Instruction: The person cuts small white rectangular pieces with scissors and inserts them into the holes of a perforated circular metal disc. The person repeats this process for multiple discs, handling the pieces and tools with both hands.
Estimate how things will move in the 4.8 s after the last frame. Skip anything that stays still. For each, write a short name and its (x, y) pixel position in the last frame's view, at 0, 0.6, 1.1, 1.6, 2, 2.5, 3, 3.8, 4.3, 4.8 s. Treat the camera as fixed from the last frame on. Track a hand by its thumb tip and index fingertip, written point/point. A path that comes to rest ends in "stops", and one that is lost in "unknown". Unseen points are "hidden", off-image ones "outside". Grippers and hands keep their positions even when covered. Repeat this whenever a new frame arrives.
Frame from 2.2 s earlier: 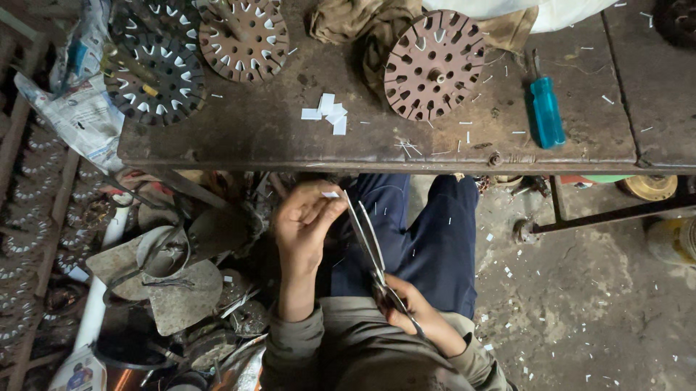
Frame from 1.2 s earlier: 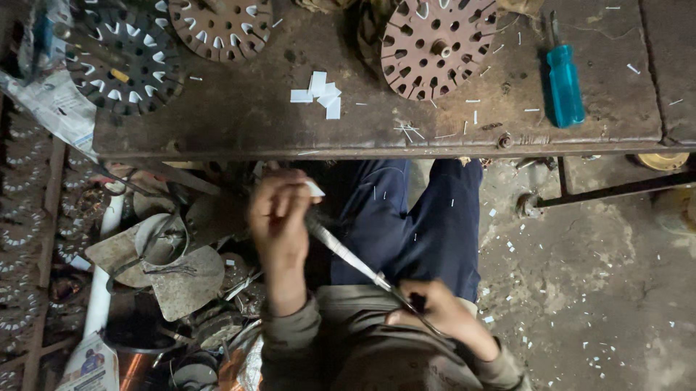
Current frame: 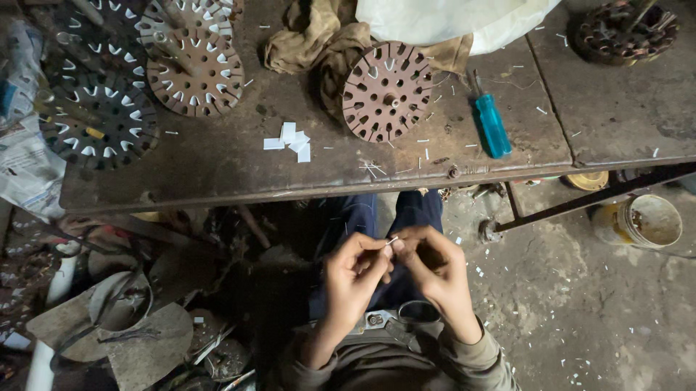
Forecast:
large metal scissors: (378, 319) (378, 319) (378, 319) (378, 319) (378, 319) (378, 319) (378, 319) (378, 319) (382, 305) (392, 308)
perforated reddish-brown metal disc with shaft: (387, 92) (387, 92) (389, 92) (434, 107) (447, 130) (447, 140) (443, 156) (397, 88) (385, 87) (385, 87)
small white rectangular piece: (391, 241) (383, 229) hidden hidden hidden hidden hidden hidden hidden hidden
small white rectangular piece: (273, 143) (273, 143) (273, 143) (273, 143) (273, 143) (273, 143) (273, 143) (273, 143) (282, 143) (290, 163)
left hand: (387, 254)/(383, 251) (378, 218)/(368, 217) (377, 123)/(359, 86) (393, 143)/(414, 105) (434, 153)/(441, 117) (431, 146)/(439, 123) (446, 161)/(443, 131) (382, 108)/(359, 78) (295, 143)/(279, 126) (305, 186)/(286, 163)
right hand: (404, 252)/(401, 246) (391, 239)/(393, 225) (387, 109)/(384, 84) (429, 129)/(440, 116) (453, 145)/(465, 111) (469, 147)/(463, 118) (462, 159)/(474, 131) (412, 80)/(431, 33) (427, 314)/(424, 296) (419, 320)/(415, 312)

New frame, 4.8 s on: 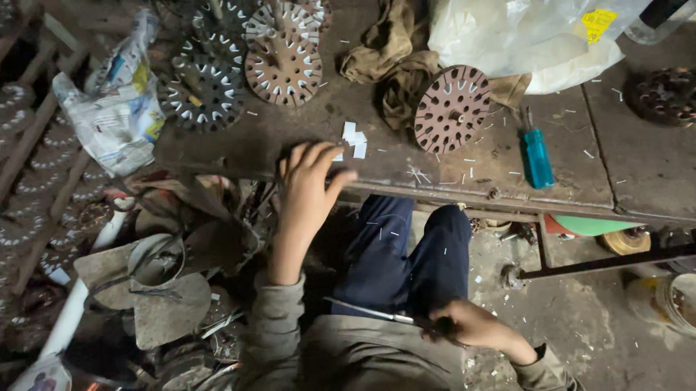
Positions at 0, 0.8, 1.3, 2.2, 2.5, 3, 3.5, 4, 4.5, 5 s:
large metal scissors: (405, 319) (378, 233) (378, 232) (385, 238) (382, 257) (322, 279) (303, 277) (310, 276) (298, 297) (296, 284)
small white rectangular piece: (337, 156) (356, 189) (358, 200) (349, 195) (340, 193) (248, 211) (240, 228) (246, 232) (165, 261) (183, 263)
left hand: (351, 175)/(339, 150) (363, 195)/(360, 185) (366, 197)/(364, 190) (354, 199)/(350, 191) (345, 198)/(340, 188) (247, 225)/(233, 212) (234, 253)/(224, 235) (232, 262)/(225, 246) (159, 286)/(144, 278) (174, 288)/(149, 281)
right hand: (430, 336)/(427, 329) (365, 263)/(376, 248) (364, 249)/(379, 247) (369, 252)/(380, 258) (374, 285)/(371, 269) (331, 315)/(316, 284) (322, 313)/(309, 289) (318, 307)/(325, 302) (312, 317)/(304, 308) (309, 315)/(308, 306)

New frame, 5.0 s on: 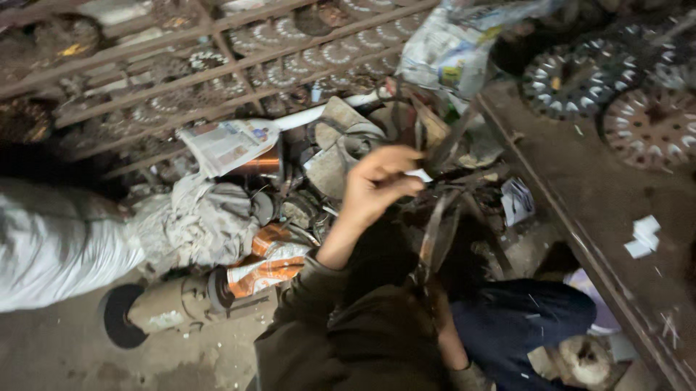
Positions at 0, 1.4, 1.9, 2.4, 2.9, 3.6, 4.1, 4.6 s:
small white rectangular piece: (419, 175) (466, 217) (436, 194) (443, 188) (451, 200) (451, 219) (457, 231) (456, 236)
left hand: (419, 187)/(418, 166) (462, 229)/(466, 213) (442, 205)/(433, 195) (445, 202)/(447, 190) (445, 199)/(448, 187) (447, 226)/(451, 206) (451, 238)/(456, 217) (451, 243)/(456, 220)
right hand: (404, 298)/(411, 293) (399, 299)/(411, 287) (400, 286)/(414, 286) (398, 291)/(408, 287) (397, 299)/(413, 274) (402, 298)/(410, 298) (402, 298)/(413, 290) (404, 302)/(416, 291)

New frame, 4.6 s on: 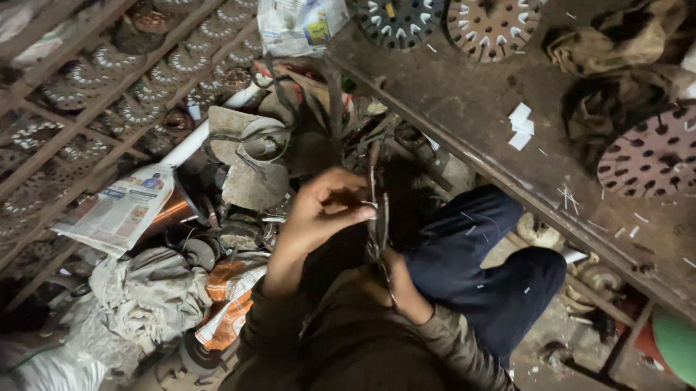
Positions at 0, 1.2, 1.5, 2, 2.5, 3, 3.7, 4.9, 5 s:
large metal scissors: (377, 248) (376, 246) (375, 246) (377, 246) (381, 249) hidden hidden hidden (431, 324)
small white rectangular piece: (370, 205) (379, 206) (372, 208) (381, 212) (387, 213) (371, 177) (478, 249) (469, 251) (466, 262)
left hand: (368, 215)/(363, 190) (370, 209)/(367, 194) (366, 207)/(367, 195) (374, 213)/(374, 204) (378, 213)/(378, 204) (365, 185)/(363, 179) (466, 252)/(471, 246) (461, 257)/(462, 256) (459, 262)/(459, 261)
right hand: (366, 279)/(372, 264) (354, 277)/(364, 261) (355, 279)/(363, 255) (357, 274)/(368, 251) (371, 270)/(372, 262) (456, 320)/(467, 302) (482, 260)/(487, 254) (475, 271)/(476, 267) (474, 272)/(474, 270)

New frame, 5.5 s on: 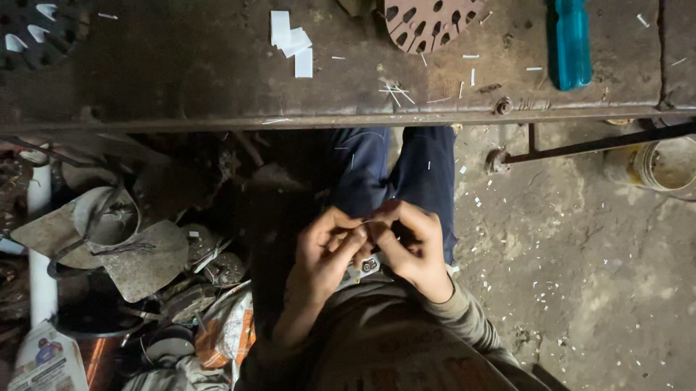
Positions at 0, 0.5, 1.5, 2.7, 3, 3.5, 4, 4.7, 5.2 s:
large metal scissors: (368, 266) (368, 266) (368, 266) (368, 266) (368, 266) (370, 259) (383, 268) (375, 172) (360, 166)
perforated reddish-brown metal disc with shaft: (433, 16) (433, 16) outside outside outside outside stops
small white rectangular piece: (280, 27) (280, 27) (280, 27) (280, 27) (280, 27) (280, 27) outside (233, 1) (325, 121)
left hand: (360, 227)/(358, 226) (359, 218)/(343, 221) outside outside outside (234, 8)/outside (276, 12)/outside (239, 6)/outside (330, 130)/(329, 109)
right hand: (372, 220)/(370, 224) (370, 222)/(378, 223) outside outside (454, 184)/(460, 177) (425, 262)/(412, 240) (430, 268)/(425, 253) (355, 190)/(357, 187) (333, 187)/(356, 175)

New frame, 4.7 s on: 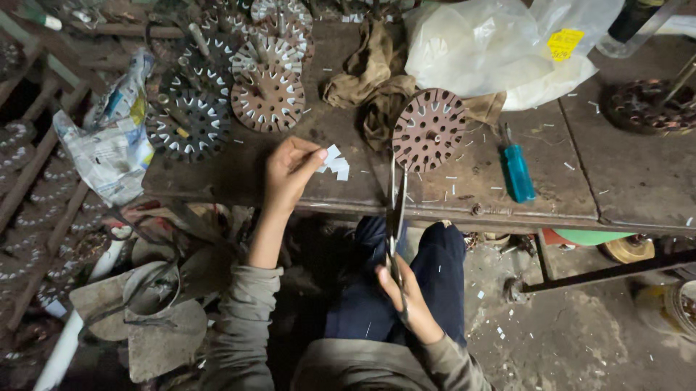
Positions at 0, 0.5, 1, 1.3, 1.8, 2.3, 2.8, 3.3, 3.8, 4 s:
large metal scissors: (393, 252) (382, 256) (383, 256) (383, 258) (382, 258) (381, 265) (360, 298) (361, 305) (356, 315) (354, 311)
small white rectangular piece: (324, 153) (361, 217) (369, 221) (371, 220) (363, 221) (339, 214) (318, 216) (337, 230) (338, 237) (321, 231)
left hand: (325, 156)/(319, 147) (364, 223)/(364, 211) (372, 225)/(371, 219) (374, 224)/(372, 219) (365, 227)/(359, 215) (346, 222)/(343, 215) (323, 225)/(319, 212) (337, 236)/(332, 220) (334, 240)/(330, 227) (324, 237)/(321, 222)
right hand: (378, 272)/(380, 272) (361, 273)/(379, 267) (363, 271)/(384, 265) (371, 268)/(388, 269) (365, 272)/(383, 277) (364, 280)/(380, 282) (352, 325)/(361, 324) (353, 332)/(356, 320) (350, 334)/(356, 337) (345, 328)/(360, 336)

